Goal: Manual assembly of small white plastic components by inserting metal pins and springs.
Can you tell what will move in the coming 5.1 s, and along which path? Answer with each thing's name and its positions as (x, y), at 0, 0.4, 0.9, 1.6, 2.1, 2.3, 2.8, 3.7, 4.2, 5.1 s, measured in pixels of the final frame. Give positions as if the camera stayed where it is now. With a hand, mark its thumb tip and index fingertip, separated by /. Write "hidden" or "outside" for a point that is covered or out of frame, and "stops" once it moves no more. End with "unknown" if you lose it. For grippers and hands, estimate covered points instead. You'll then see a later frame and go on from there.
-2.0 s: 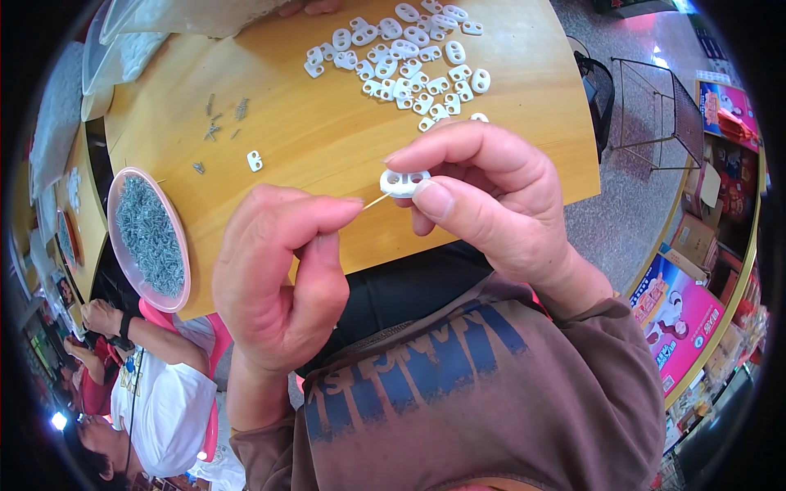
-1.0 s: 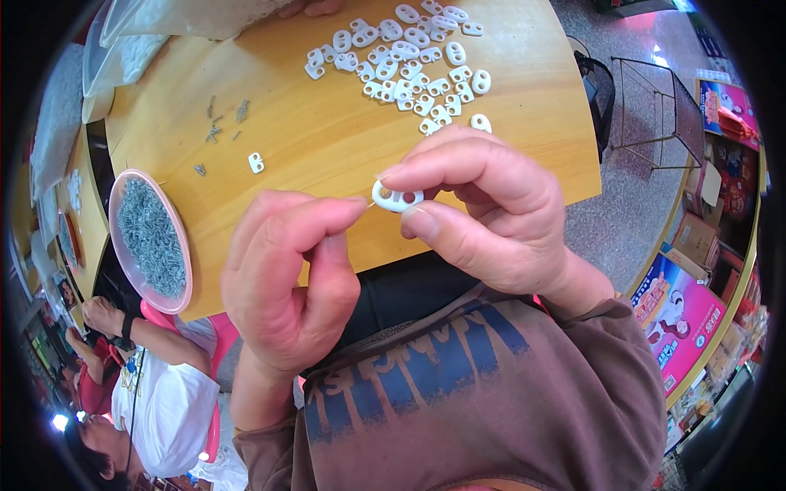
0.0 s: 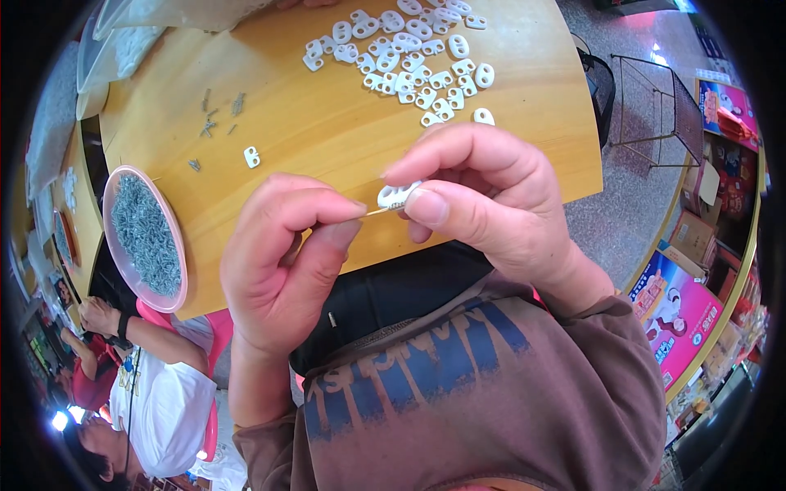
thin wooden toothpick: (372, 212) (365, 219) (368, 218) (314, 201) hidden hidden hidden hidden hidden hidden
white oval cord-lock housing: (397, 196) (392, 206) (390, 228) (413, 183) (400, 175) (394, 180) (382, 188) (355, 208) stops
white two-hole cord-lock plunger: (252, 157) (252, 157) (252, 157) (252, 157) (252, 157) (221, 170) (232, 167) (224, 261) (229, 249) (236, 240)
small metal spring: (397, 205) (388, 208) (380, 213) (386, 175) (389, 151) (359, 153) (322, 184) (298, 234) hidden hidden
left hand: (352, 221)/(346, 208) (346, 225)/(353, 213) (355, 225)/(347, 218) (303, 219)/(298, 214) (242, 202)/(233, 197) (256, 174)/(243, 167) (262, 164)/(254, 164) (281, 242)/(265, 218) (290, 239)/(272, 217) (285, 234)/(272, 211)
right hand: (422, 198)/(396, 177) (412, 210)/(393, 189) (401, 219)/(377, 201) (424, 157)/(408, 162) (403, 133)/(385, 147) (381, 137)/(366, 155) (333, 162)/(325, 181) (310, 222)/(306, 229) (307, 224)/(308, 228) (305, 225)/(306, 219)

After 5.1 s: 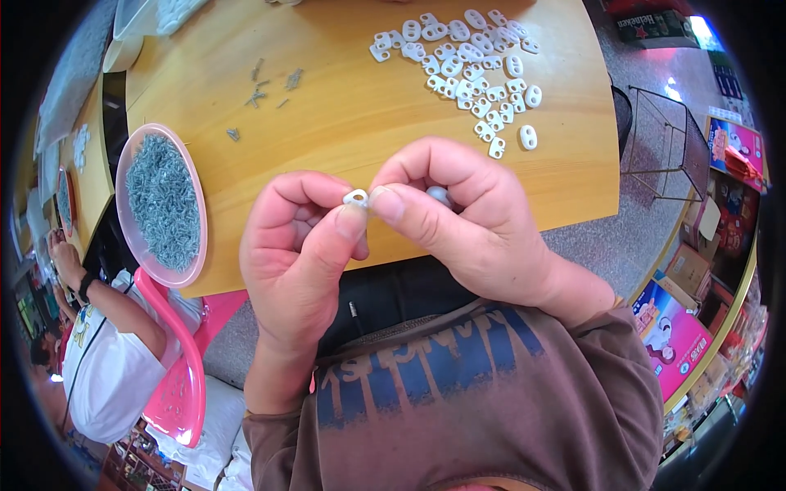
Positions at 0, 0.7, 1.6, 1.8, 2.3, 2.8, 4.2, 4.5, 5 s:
white oval cord-lock housing: (437, 195) (408, 194) (373, 228) (372, 228) (368, 241) (371, 242) (365, 239) stops
white two-hole cord-lock plunger: (356, 199) (314, 228) (307, 251) (314, 251) (331, 246) hidden (333, 244) (333, 241) (343, 238)
small metal spring: hidden (334, 222) (331, 247) (339, 249) (353, 244) hidden (351, 243) (348, 241) hidden
left hand: (349, 213)/(336, 188) (304, 231)/(297, 212) (293, 252)/(289, 229) (300, 253)/(296, 228) (320, 246)/(313, 224) unknown
right hand: (388, 204)/(380, 200) (417, 203)/(372, 164) (387, 241)/(351, 211) (390, 235)/(347, 209) (384, 242)/(340, 218) (391, 243)/(346, 210) (376, 250)/(355, 218) (376, 248)/(351, 221) (379, 243)/(353, 219)

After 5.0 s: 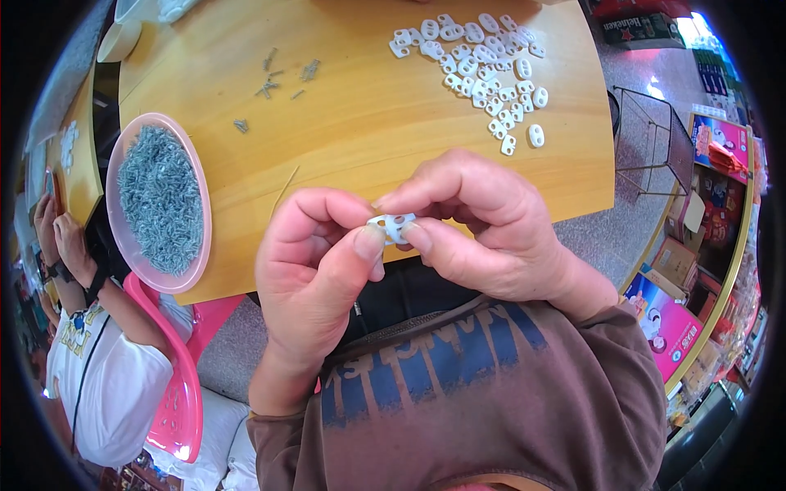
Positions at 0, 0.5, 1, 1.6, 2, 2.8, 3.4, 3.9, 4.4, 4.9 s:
white oval cord-lock housing: (400, 228) (399, 226) (402, 224) (407, 226) (404, 223) (400, 208) (394, 223) (399, 237) (398, 244) (388, 236)
white two-hole cord-lock plunger: (379, 228) (379, 233) (385, 232) (392, 240) (391, 242) (388, 229) (391, 244) (394, 253) (393, 259) (386, 250)
left hand: (370, 232)/(355, 209) (363, 236)/(355, 219) (366, 240)/(363, 221) (371, 252)/(366, 219) (377, 252)/(353, 198) (377, 249)/(349, 205) (384, 263)/(352, 216) (390, 264)/(369, 247) (385, 268)/(369, 255) (379, 256)/(357, 244)
right hand: (412, 234)/(387, 210) (421, 241)/(381, 199) (421, 241)/(383, 199) (428, 236)/(386, 205) (430, 236)/(383, 199) (422, 231)/(391, 188) (407, 277)/(377, 200) (412, 273)/(389, 222) (407, 275)/(385, 234) (401, 267)/(375, 222)

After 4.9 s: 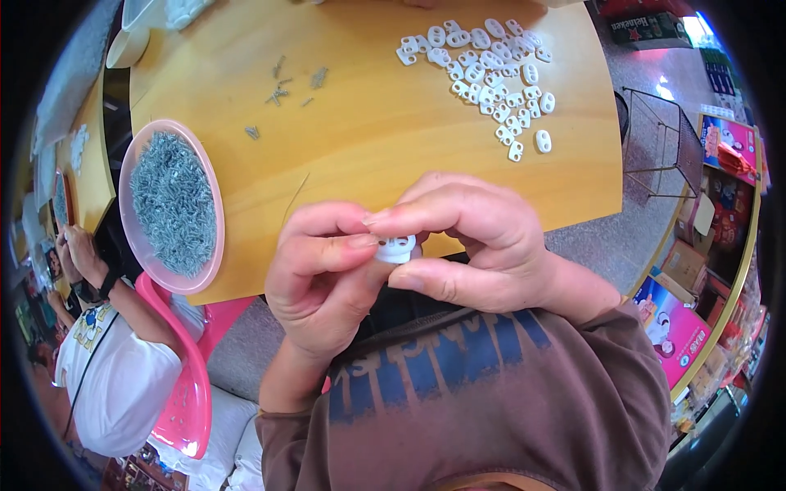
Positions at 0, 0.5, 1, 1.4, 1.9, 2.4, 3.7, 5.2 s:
white oval cord-lock housing: (395, 243) (387, 233) (358, 202) (344, 173) hidden hidden hidden hidden
white two-hole cord-lock plunger: (393, 257) (382, 249) (364, 216) (355, 187) hidden hidden hidden hidden
left hand: (387, 261)/(365, 250) (383, 265)/(350, 218) (349, 219)/(336, 190) (329, 187)/(318, 162) unknown
right hand: (408, 273)/(382, 230) (411, 247)/(379, 201) (495, 294)/(497, 235) unknown

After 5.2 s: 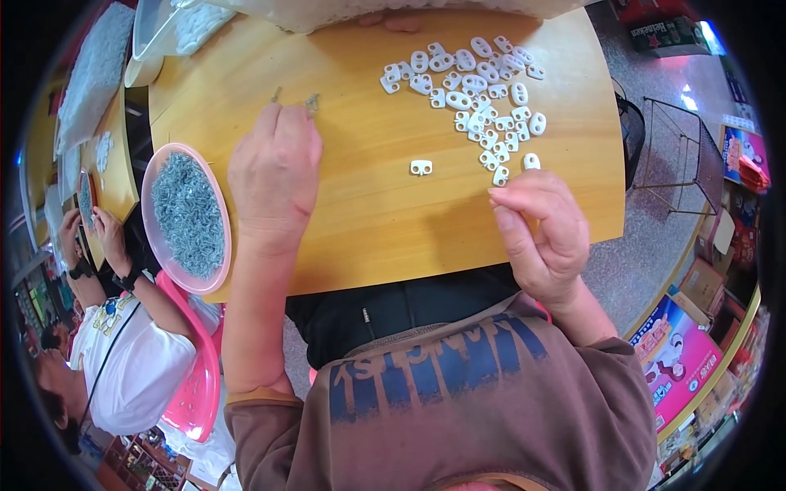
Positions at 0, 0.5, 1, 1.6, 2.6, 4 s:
white two-hole cord-lock plunger: (500, 177) (500, 177) (500, 177) (500, 177) hidden (402, 238)
small metal spring: hidden hidden (496, 235) hidden hidden (422, 242)
left hand: (306, 122)/(302, 124) (436, 242)/(451, 241) (449, 231)/(452, 227) (497, 193)/(498, 181) (511, 193)/(510, 182) (392, 253)/(375, 227)
right hand: (500, 206)/(503, 195) (472, 251)/(466, 233) (507, 238)/(498, 235) (564, 187)/(551, 184) (565, 190)/(553, 187) (457, 235)/(437, 234)

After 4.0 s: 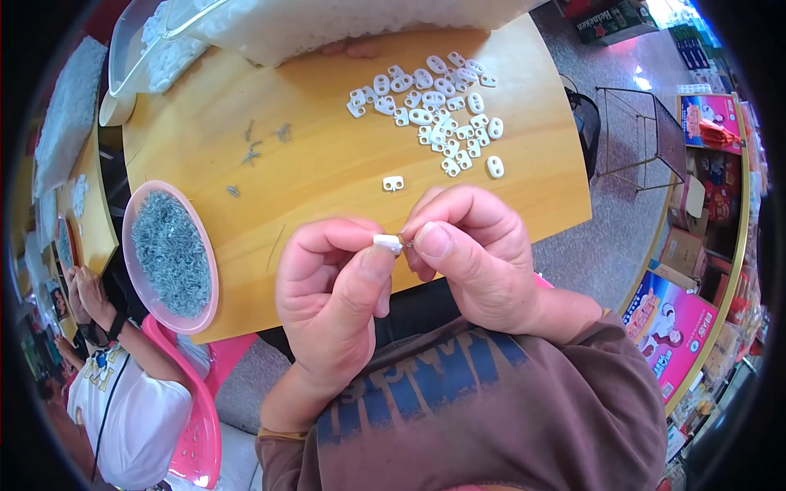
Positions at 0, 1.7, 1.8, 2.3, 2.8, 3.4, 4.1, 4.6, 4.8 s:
white two-hole cord-lock plunger: (387, 244) (356, 233) (354, 233) (353, 246) (288, 281) (248, 300) (273, 316) (295, 334) (293, 333)
small metal spring: (407, 244) (374, 230) (372, 231) (358, 245) (296, 280) (256, 306) (285, 324) (308, 343) (305, 343)
left hand: (379, 260)/(361, 238) (348, 251)/(330, 235) (347, 251)/(329, 235) (343, 263)/(331, 249) (281, 289)/(275, 273) (248, 307)/(241, 291) (276, 326)/(270, 311) (298, 345)/(296, 330) (296, 344)/(294, 332)
right hand: (437, 232)/(419, 235) (381, 253)/(372, 226) (381, 253)/(371, 224) (369, 259)/(365, 247) (380, 257)/(373, 237) outside outside outside outside

